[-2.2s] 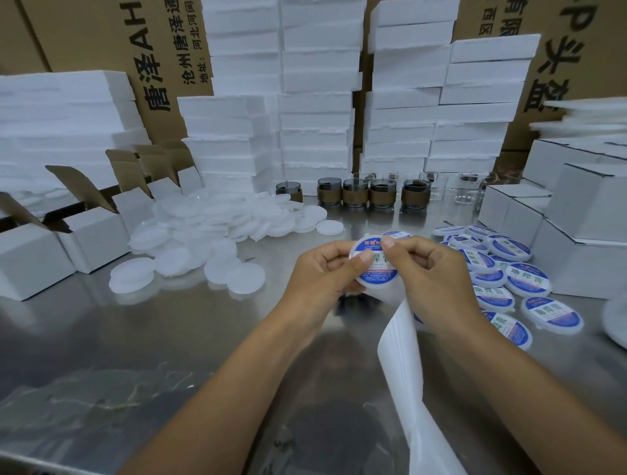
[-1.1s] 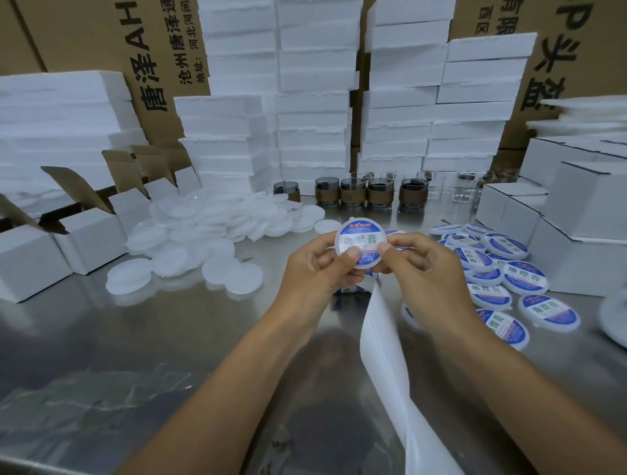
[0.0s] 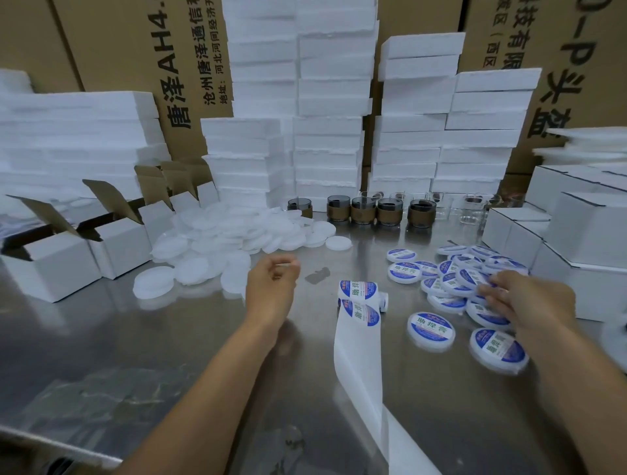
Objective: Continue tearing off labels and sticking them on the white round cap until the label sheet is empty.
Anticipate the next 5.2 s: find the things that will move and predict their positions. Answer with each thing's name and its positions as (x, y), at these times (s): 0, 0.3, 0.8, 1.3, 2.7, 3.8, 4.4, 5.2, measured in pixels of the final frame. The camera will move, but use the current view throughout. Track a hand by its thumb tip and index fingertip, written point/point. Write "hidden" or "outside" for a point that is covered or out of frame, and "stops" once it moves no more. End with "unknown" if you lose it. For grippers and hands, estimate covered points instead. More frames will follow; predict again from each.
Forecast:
white round cap with blue label: (480, 281) (494, 268) (522, 290) stops
white round cap: (264, 284) (265, 282) (321, 264) (320, 271) (322, 278) (315, 278) (295, 257) (353, 285)
round blue and white label: (360, 312) (360, 312) (360, 312) (360, 312) (366, 307) (360, 310) (401, 268) (373, 280)
left hand: (293, 261)/(296, 259) (280, 285)/(266, 262) (314, 248)/(327, 244) (303, 242)/(335, 244) (351, 282)/(341, 260) (343, 286)/(330, 259) (315, 236)/(306, 229) (382, 301)/(385, 273)
right hand: (497, 277)/(491, 278) (484, 265)/(491, 249) (419, 266)/(415, 251) (367, 288)/(375, 282) (357, 298)/(359, 280) (367, 294)/(365, 297) (404, 261)/(405, 262) (373, 269)/(374, 273)

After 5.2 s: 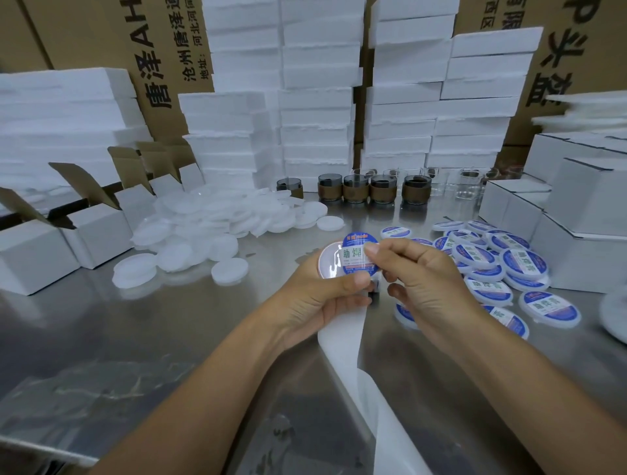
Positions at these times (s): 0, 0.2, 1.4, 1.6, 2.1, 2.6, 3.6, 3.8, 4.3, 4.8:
white round cap: (340, 263) (343, 264) (352, 272) (352, 272) (349, 270) (346, 272) (350, 253) (355, 253) (354, 254) (460, 240)
round blue and white label: (359, 254) (350, 261) (352, 271) (352, 271) (349, 270) (346, 272) (350, 252) (355, 252) (354, 253) (460, 239)
left hand: (374, 280)/(377, 251) (382, 293)/(376, 248) (361, 258)/(379, 249) (360, 260)/(377, 250) (361, 263)/(371, 243) (355, 255)/(369, 250) (364, 268)/(362, 248) (350, 251)/(358, 246) (345, 242)/(361, 248) (320, 241)/(326, 240)
right hand: (364, 247)/(365, 251) (355, 255)/(361, 259) (357, 257)/(368, 264) (356, 258)/(368, 263) (364, 259)/(365, 263) (355, 257)/(371, 265) (361, 256)/(367, 240) (367, 248)/(371, 236) (357, 260)/(367, 247) (478, 227)/(471, 217)

